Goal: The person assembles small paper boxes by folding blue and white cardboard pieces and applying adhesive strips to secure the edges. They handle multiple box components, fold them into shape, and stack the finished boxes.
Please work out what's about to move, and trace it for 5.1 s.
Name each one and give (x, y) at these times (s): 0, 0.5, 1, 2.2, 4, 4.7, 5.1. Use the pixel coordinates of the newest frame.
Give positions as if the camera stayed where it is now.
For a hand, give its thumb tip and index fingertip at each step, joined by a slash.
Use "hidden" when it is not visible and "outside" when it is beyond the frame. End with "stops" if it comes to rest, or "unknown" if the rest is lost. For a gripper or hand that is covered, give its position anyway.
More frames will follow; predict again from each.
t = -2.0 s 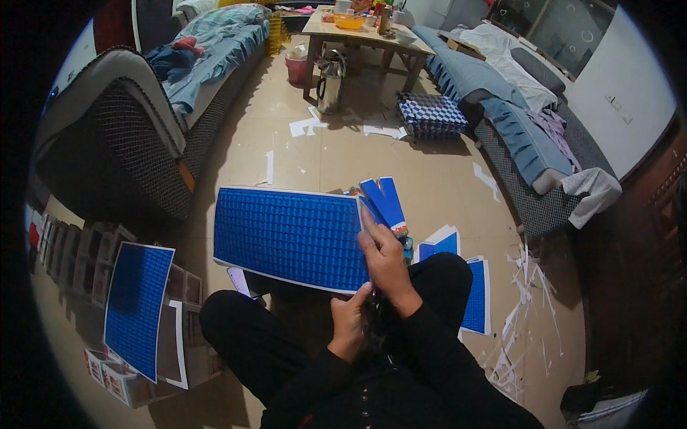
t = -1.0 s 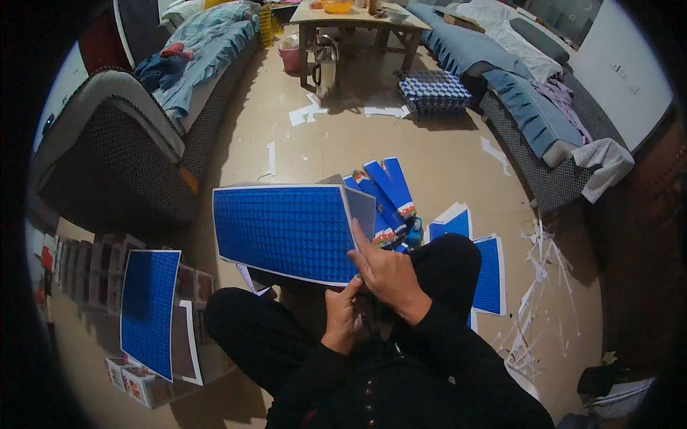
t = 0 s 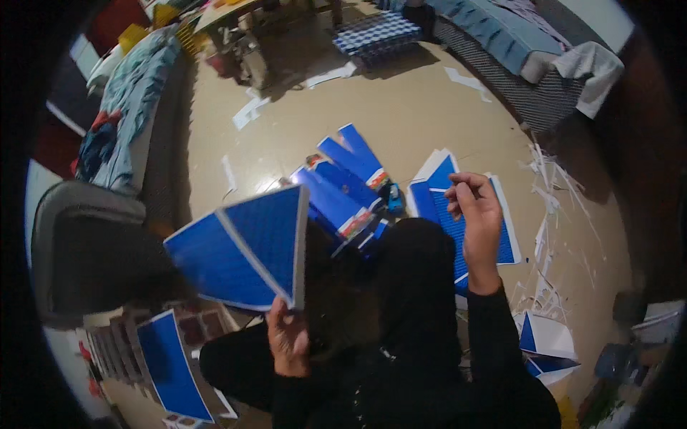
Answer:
blue and white roof-shaped cardboard box: (243, 249) (240, 260) (231, 273) (243, 260) (255, 241) (230, 253) (229, 253)
left hand: (280, 298)/(284, 279) (259, 334)/(264, 322) (251, 356)/(263, 363) (259, 334)/(268, 325) (294, 285)/(288, 276) (310, 260)/(299, 250) (313, 256)/(304, 246)
right hand: (462, 186)/(454, 179) (400, 215)/(404, 210) (398, 207)/(398, 212) (400, 219)/(400, 222) (414, 191)/(412, 194) (290, 222)/(291, 221) (286, 225)/(287, 222)

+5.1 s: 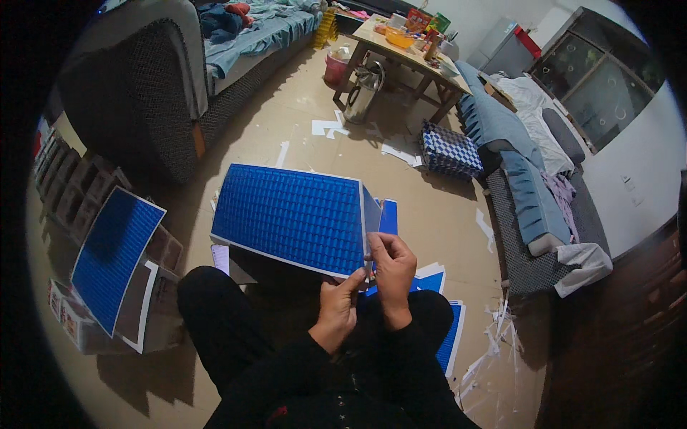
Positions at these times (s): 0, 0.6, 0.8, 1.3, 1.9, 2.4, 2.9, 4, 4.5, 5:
left hand: (361, 271)/(354, 260) (364, 270)/(355, 261) (364, 271)/(355, 262) (366, 271)/(357, 262) (366, 271)/(358, 259) (367, 272)/(355, 258) (367, 272)/(357, 259) (353, 267)/(342, 254) (348, 267)/(336, 251) (342, 264)/(334, 252)
right hand: (373, 237)/(370, 236) (374, 240)/(372, 240) (373, 240)/(372, 241) (374, 243)/(373, 241) (374, 241)/(375, 244) (375, 240)/(383, 239) (377, 242)/(387, 240) (363, 273)/(374, 257) (357, 257)/(363, 231) (344, 274)/(357, 243)

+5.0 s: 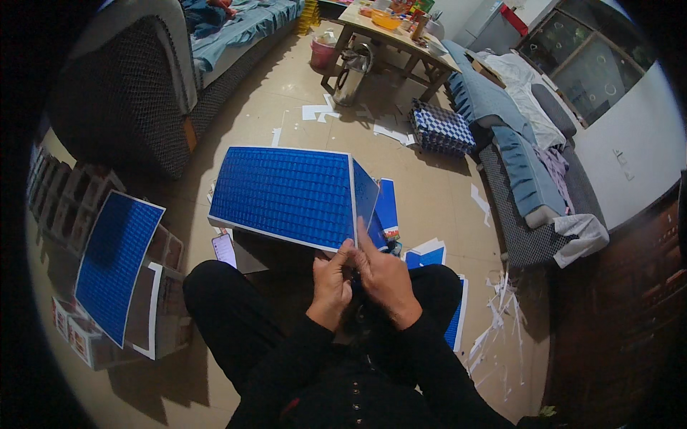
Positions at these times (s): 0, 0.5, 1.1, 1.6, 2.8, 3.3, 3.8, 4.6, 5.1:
blue and white roof-shaped cardboard box: (292, 198) (296, 197) (295, 191) (270, 208) (281, 207) (293, 205) (291, 204) (292, 207) (287, 210)
left hand: (349, 243)/(340, 232) (328, 240)/(321, 227) (299, 258)/(302, 241) (314, 293)/(311, 279) (278, 292)/(280, 280) (252, 297)/(253, 283) (250, 290)/(243, 265) (276, 294)/(273, 277) (322, 290)/(313, 287)
right hand: (352, 252)/(363, 221) (373, 239)/(376, 225) (340, 221)/(339, 194) (323, 274)/(309, 264) (353, 274)/(354, 273) (368, 267)/(370, 258) (372, 261)/(376, 236) (380, 239)/(380, 227) (361, 224)/(371, 205)

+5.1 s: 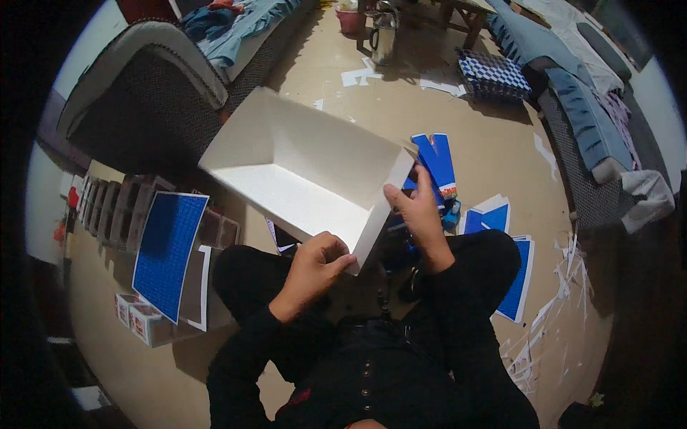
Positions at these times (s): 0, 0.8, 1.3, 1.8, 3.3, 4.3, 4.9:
blue and white roof-shaped cardboard box: (309, 180) (320, 178) (321, 174) (345, 156) (380, 149) (344, 178) (329, 198)
left hand: (351, 258)/(343, 256) (398, 219)/(387, 224) (397, 213)/(387, 216) (397, 187)/(386, 192) (402, 177)/(389, 182) (417, 160)/(408, 169) (421, 161)/(417, 163)
right hand: (391, 185)/(404, 163) (402, 210)/(397, 193) (407, 209)/(402, 188) (502, 210)/(500, 202) (441, 232)/(440, 234) (487, 155)/(482, 160) (437, 161)/(433, 167)

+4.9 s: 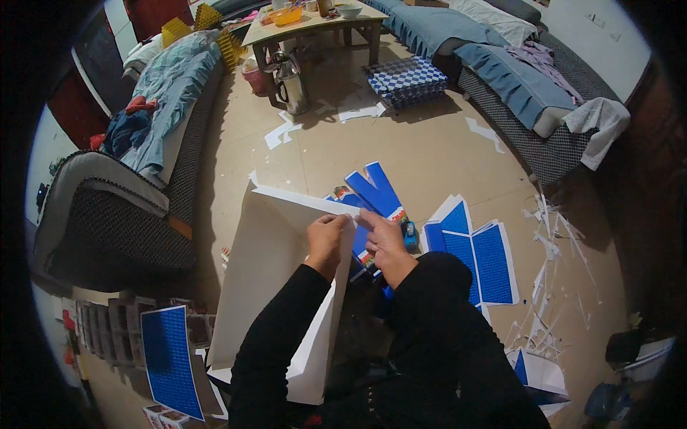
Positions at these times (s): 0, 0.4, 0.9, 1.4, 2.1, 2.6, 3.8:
blue and white roof-shaped cardboard box: (279, 281) (284, 283) (285, 282) (277, 273) (296, 288) (281, 274) (272, 288)
left hand: (349, 214)/(347, 216) (350, 216)/(349, 219) (354, 219)/(353, 221) (357, 233)/(357, 236) (374, 297)/(371, 294) (364, 289)/(364, 295) (353, 258)/(355, 252)
right hand: (363, 209)/(362, 214) (362, 215)/(359, 220) (364, 217)/(361, 227) (370, 238)/(377, 241) (382, 275)/(375, 255) (369, 310)/(372, 277) (358, 244)/(351, 225)

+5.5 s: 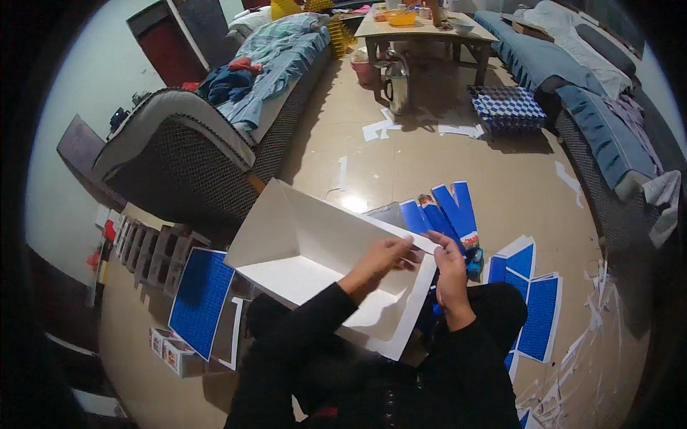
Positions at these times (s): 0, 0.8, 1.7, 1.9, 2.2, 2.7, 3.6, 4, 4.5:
blue and white roof-shaped cardboard box: (327, 264) (332, 280) (339, 274) (346, 278) (351, 276) (334, 276) stops
left hand: (411, 240)/(416, 250) (278, 210)/(277, 207) (291, 200)/(290, 196) (290, 208)/(288, 204) (285, 203)/(284, 203) (399, 251)/(405, 262) (420, 249)/(419, 250) (424, 251)/(424, 250) (433, 255)/(433, 249)
right hand: (437, 245)/(429, 233) (437, 244)/(428, 231) (333, 219)/(345, 218) (387, 237)/(397, 237) (432, 238)/(431, 237) (434, 242)/(425, 222) (441, 250)/(437, 227) (444, 246)/(435, 227) (443, 249)/(429, 241)

